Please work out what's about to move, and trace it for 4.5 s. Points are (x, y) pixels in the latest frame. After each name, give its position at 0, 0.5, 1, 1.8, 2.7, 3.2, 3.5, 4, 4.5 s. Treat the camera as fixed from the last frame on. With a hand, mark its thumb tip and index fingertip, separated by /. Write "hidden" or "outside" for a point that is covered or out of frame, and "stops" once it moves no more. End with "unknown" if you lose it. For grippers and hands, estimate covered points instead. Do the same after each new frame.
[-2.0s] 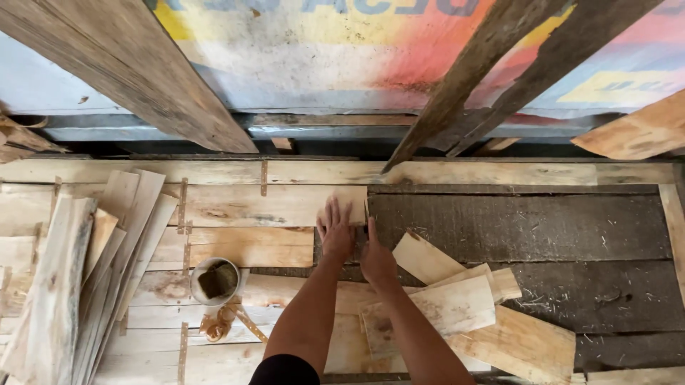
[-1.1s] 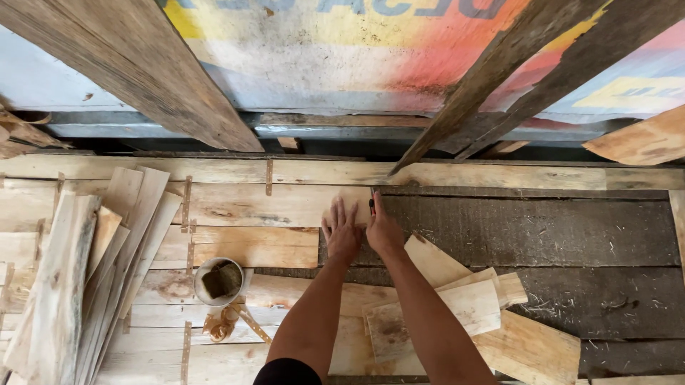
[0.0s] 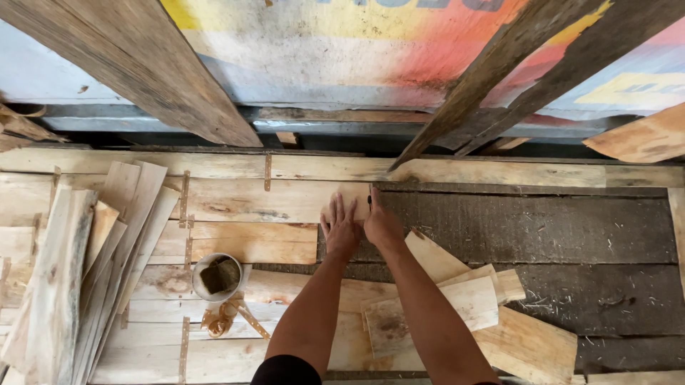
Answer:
red utility knife: (370, 202) (370, 207) (368, 206) (373, 224) (423, 212) (423, 212) (423, 212) (423, 212) (412, 211)
right hand: (369, 213)/(378, 187) (369, 220)/(376, 192) (358, 219)/(374, 192) (361, 247)/(376, 215) (386, 200)/(393, 189) (369, 187)/(377, 189) (370, 187)/(377, 190) (396, 189)/(401, 183) (407, 216)/(413, 207)

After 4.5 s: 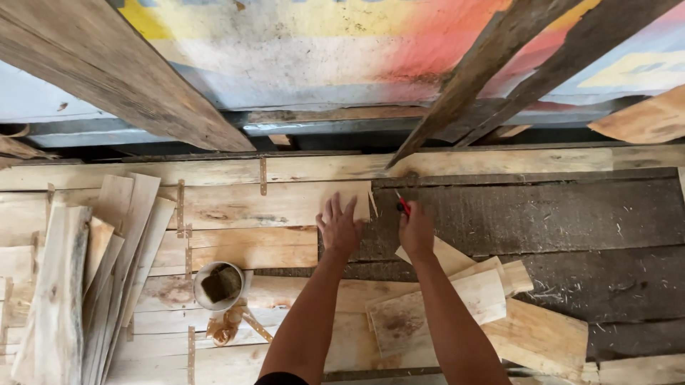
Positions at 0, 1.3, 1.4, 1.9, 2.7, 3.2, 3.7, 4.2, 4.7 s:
red utility knife: (405, 210) (367, 206) (366, 206) (366, 209) (372, 219) (366, 203) (366, 201) (395, 218) (408, 215)
right hand: (403, 214)/(409, 204) (361, 220)/(375, 193) (362, 219)/(374, 192) (362, 219)/(372, 193) (373, 239)/(377, 208) (367, 215)/(377, 188) (359, 217)/(372, 187) (394, 227)/(401, 220) (371, 196)/(376, 186)

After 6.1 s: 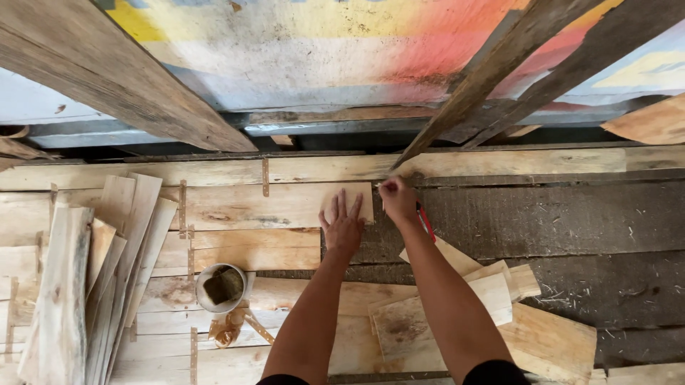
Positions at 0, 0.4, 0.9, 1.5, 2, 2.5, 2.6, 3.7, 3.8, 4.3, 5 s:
red utility knife: (424, 220) (424, 220) (424, 220) (424, 220) (424, 220) (424, 220) (424, 220) (424, 220) (424, 220) (424, 220) (390, 216)
thin wood sliver: (381, 197) (380, 215) (378, 217) (381, 232) (367, 291) (360, 326) (363, 332) hidden hidden hidden hidden
wide veneer sheet with mottled brown stain: (428, 318) (428, 318) (428, 318) (428, 318) (428, 318) (428, 318) (428, 318) (429, 318) (427, 313) (415, 341) (415, 341)
left hand: (363, 218)/(360, 193) (362, 225)/(355, 198) (363, 223)/(355, 196) (361, 233)/(361, 217) (363, 284)/(363, 282) (364, 339)/(362, 332) (358, 343)/(358, 335) (370, 307)/(361, 293) (377, 301)/(367, 283) (380, 276)/(371, 262) (371, 270)/(365, 264)
right hand: (380, 186)/(384, 185) (379, 205)/(382, 205) (377, 206)/(381, 206) (381, 221)/(384, 221) (367, 281)/(368, 280) (362, 328)/(366, 330) (364, 340)/(368, 339) (408, 304)/(408, 297) (416, 294)/(418, 280) (409, 260)/(416, 240) (392, 223)/(397, 214)

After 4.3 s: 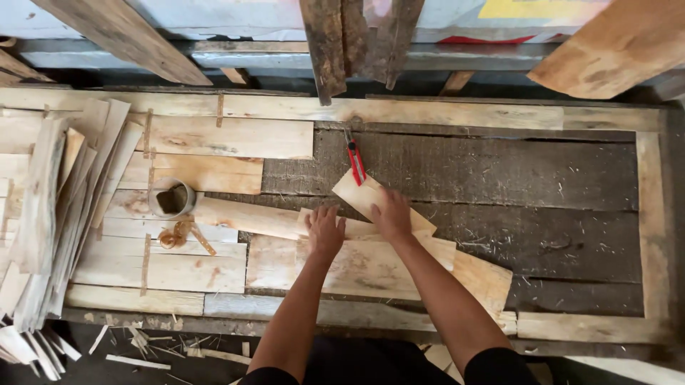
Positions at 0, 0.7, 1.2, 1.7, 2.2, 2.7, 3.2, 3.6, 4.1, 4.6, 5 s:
red utility knife: (355, 160) (359, 163) (354, 231) (363, 217) (365, 215) (363, 223) (363, 223) (363, 223) (363, 223) (359, 219) (371, 222)
short veneer piece with small brown edge mark: (377, 203) (377, 203) (377, 203) (377, 204) (422, 156) (377, 187) (373, 165) (370, 151) (374, 156) (397, 175) (397, 175)
left hand: (345, 219)/(337, 205) (337, 213)/(333, 208) (316, 202)/(315, 205) (339, 208)/(334, 198) (354, 206)/(349, 200) (336, 190)/(336, 181) (315, 176)/(311, 161) (322, 180)/(312, 162) (325, 177)/(316, 160) (331, 218)/(333, 208) (342, 238)/(346, 228)
right hand: (373, 206)/(380, 186) (365, 175)/(371, 167) (370, 227)/(372, 226) (384, 204)/(391, 192) (444, 162)/(447, 159) (387, 197)/(399, 201) (361, 189)/(359, 157) (359, 173)/(358, 141) (361, 179)/(361, 147) (366, 234)/(368, 211) (365, 252)/(366, 233)

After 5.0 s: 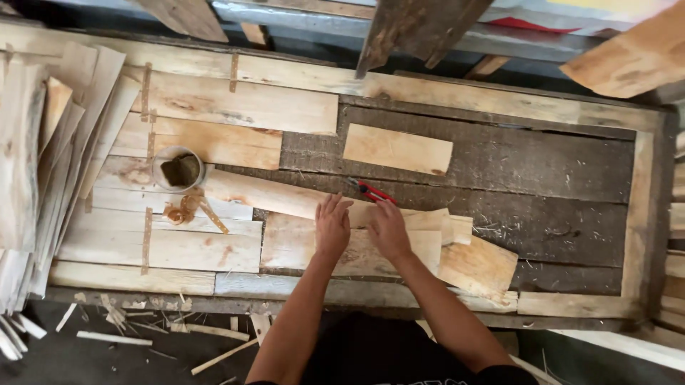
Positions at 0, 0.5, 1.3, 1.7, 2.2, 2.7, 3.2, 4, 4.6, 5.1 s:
wide veneer sheet with mottled brown stain: (375, 253) (384, 257) (424, 229) (427, 250) (413, 262) stops
pale veneer strip with dark knot: (407, 221) (407, 221) (387, 248) (363, 191) (338, 180) (314, 164) (366, 185) (351, 184) (363, 202) (367, 204)
narrow pale veneer strip: (459, 229) (459, 229) (459, 229) (459, 229) (406, 221) (406, 218) (412, 224) (415, 224) (450, 222) (450, 222)
left hand: (345, 212)/(350, 202) (333, 224)/(334, 222) (359, 239)/(354, 233) (345, 229)/(340, 227) (334, 222)/(331, 215) (306, 208)/(306, 203) (338, 222)/(340, 216) (328, 219)/(329, 215) (323, 223)/(323, 209) (345, 234)/(329, 209)
right hand: (368, 226)/(370, 207) (368, 254)/(374, 230) (426, 198)/(429, 201) (418, 216)/(424, 221) (386, 226)/(392, 228) (372, 228)/(382, 196) (387, 216)/(395, 201) (391, 208)/(391, 205) (373, 254)/(396, 232) (374, 257)/(392, 230)

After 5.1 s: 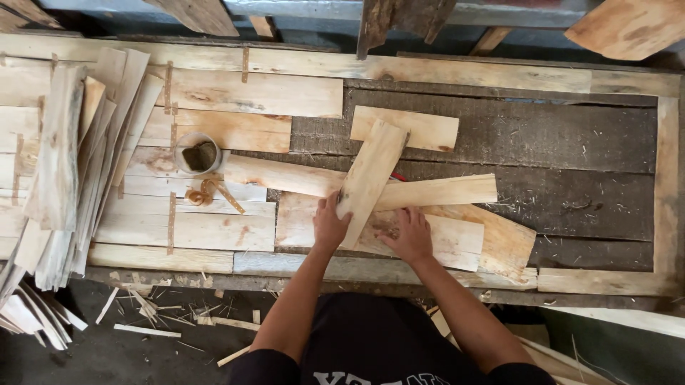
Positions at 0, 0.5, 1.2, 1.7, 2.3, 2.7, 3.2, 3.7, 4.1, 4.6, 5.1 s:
red utility knife: (397, 176) (397, 176) (397, 176) (397, 176) (397, 176) (394, 163) (391, 175) (403, 166) (414, 151) (415, 135) (416, 109)
wide veneer sheet with mottled brown stain: (418, 238) (425, 244) (434, 223) (403, 198) (387, 213) (388, 217) (387, 217) (388, 218) (385, 214) (397, 203) (401, 157)
pale veneer strip with dark knot: (369, 183) (372, 183) (372, 179) (361, 159) stops
left hand: (351, 215)/(335, 191) (349, 215)/(335, 189) (359, 199)/(358, 193) (350, 192)/(352, 196) (343, 185)/(340, 194) (341, 190)/(339, 196) (336, 193)/(336, 193) (342, 195)/(339, 195) (340, 188)/(341, 190) (346, 179)/(347, 174) (347, 150)/(350, 141)
right hand: (378, 235)/(396, 209) (385, 229)/(402, 209) (399, 187)/(409, 188) (373, 155)/(377, 148) (386, 131)/(387, 115) (397, 164)/(399, 163) (388, 183)/(395, 172) (419, 186)/(420, 166) (429, 167)/(434, 162) (427, 148)/(418, 135) (395, 150)/(420, 139)

